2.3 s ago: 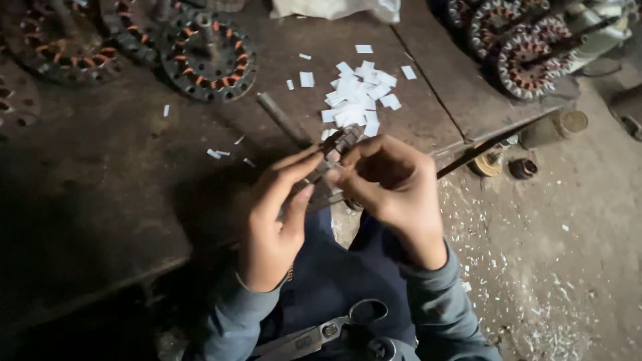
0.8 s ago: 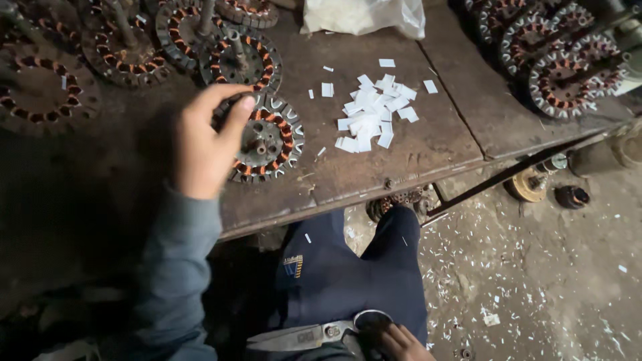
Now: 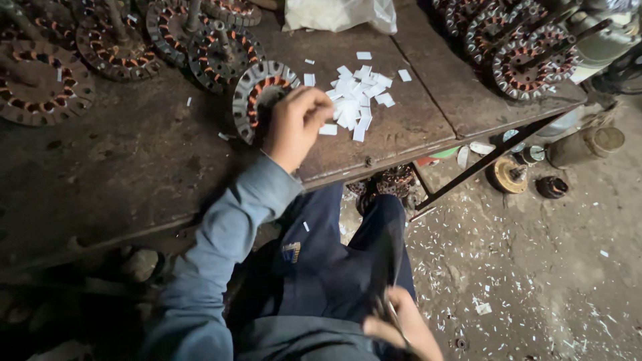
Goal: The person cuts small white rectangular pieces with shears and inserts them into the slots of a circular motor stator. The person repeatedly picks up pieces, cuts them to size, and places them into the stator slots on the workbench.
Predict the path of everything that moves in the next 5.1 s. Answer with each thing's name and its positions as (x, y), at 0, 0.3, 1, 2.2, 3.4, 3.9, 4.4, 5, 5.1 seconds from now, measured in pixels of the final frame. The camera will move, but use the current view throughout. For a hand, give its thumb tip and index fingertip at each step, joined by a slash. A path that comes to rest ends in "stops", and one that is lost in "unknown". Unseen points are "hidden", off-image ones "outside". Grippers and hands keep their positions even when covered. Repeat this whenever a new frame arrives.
circular motor stator with copper windings: (267, 102) (267, 102) (267, 102) (267, 102) (267, 102) (320, 140) (291, 128) (279, 129) (279, 129)
large metal shears: (385, 296) (353, 180) (344, 169) hidden hidden (336, 307) stops
small white rectangular piece: hidden (324, 107) (329, 116) (350, 249) (334, 179) (325, 137) (321, 132) (316, 125) (314, 124)
left hand: (332, 108)/(331, 107) (326, 116)/(328, 104) (326, 124)/(322, 114) (324, 254)/(326, 253) (264, 114)/(247, 95) (304, 148)/(303, 121) (281, 135)/(293, 116) (264, 150)/(256, 133) (268, 150)/(260, 134)
right hand: (361, 324)/(378, 308) (330, 217)/(356, 208) (334, 193)/(348, 199) (393, 252)/(392, 248) (343, 193)/(350, 191) (330, 146)/(337, 141) (326, 150)/(343, 113) (327, 133)/(330, 119) (324, 135)/(328, 122)

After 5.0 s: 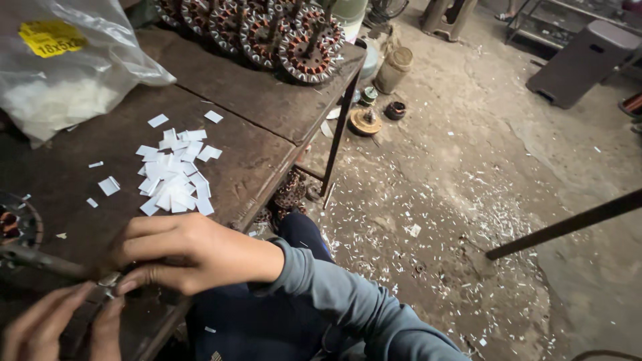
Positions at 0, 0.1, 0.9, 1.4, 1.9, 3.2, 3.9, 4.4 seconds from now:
circular motor stator with copper windings: (108, 283) (106, 285) (90, 309) (61, 325) (68, 309) (31, 327) stops
large metal shears: outside outside outside outside outside (331, 308) (303, 310) (302, 303)
small white rectangular piece: (110, 292) (109, 290) (96, 300) (80, 304) hidden hidden hidden hidden
small white rectangular piece: (164, 237) (164, 237) (164, 237) (164, 237) (164, 237) hidden hidden (244, 295)
left hand: (111, 312)/(85, 306) (113, 314)/(86, 309) (105, 312)/(75, 304) (90, 311)/(57, 299) (49, 296)/(34, 277) (195, 275)/(189, 268) (195, 241)/(174, 226) (245, 304)/(239, 290)
right hand: (133, 285)/(123, 271) (134, 287)/(127, 271) (121, 292)/(107, 280) (102, 304)/(55, 293) (353, 331)/(337, 322) (353, 351)/(343, 345) (311, 351)/(316, 347) (298, 354)/(303, 322)

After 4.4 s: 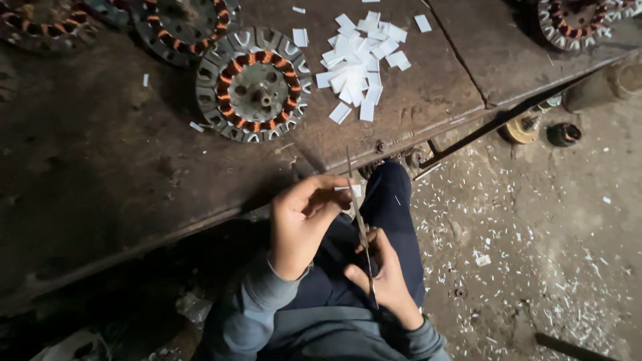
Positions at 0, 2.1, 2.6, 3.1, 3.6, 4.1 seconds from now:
circular motor stator with copper windings: (255, 85) (255, 85) (255, 85) (255, 85) (255, 85) (230, 69)
large metal shears: (362, 233) hidden hidden (336, 273) stops
small white rectangular piece: (353, 191) (371, 219) (359, 200) (343, 175) (321, 140) (256, 45)
right hand: (343, 270)/(360, 249) (377, 229)/(373, 225) (353, 236)/(348, 235) (329, 250)/(322, 240) (318, 149)/(332, 144) (270, 55)/(279, 56)

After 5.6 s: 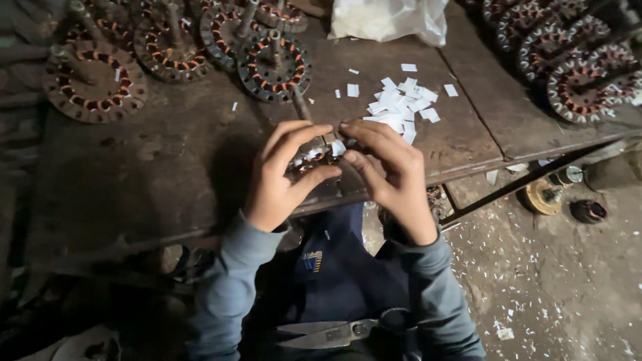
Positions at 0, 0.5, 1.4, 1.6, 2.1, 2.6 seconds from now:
circular motor stator with copper windings: (321, 155) (327, 158) (322, 115) stops
large metal shears: (353, 330) (353, 330) (369, 357) (360, 309) (380, 263) (401, 267)
small white rectangular piece: hidden hidden (414, 144) (400, 170) (421, 232) (411, 229)
left hand: (330, 160)/(320, 128) (335, 156)/(326, 134) (391, 192)/(394, 154) (371, 176)/(381, 167) (388, 236)/(389, 221) (393, 241)/(397, 227)
right hand: (345, 155)/(348, 128) (348, 166)/(358, 141) outside/(389, 340) (392, 344)/(403, 340) (382, 312)/(398, 277) (375, 294)/(398, 280)

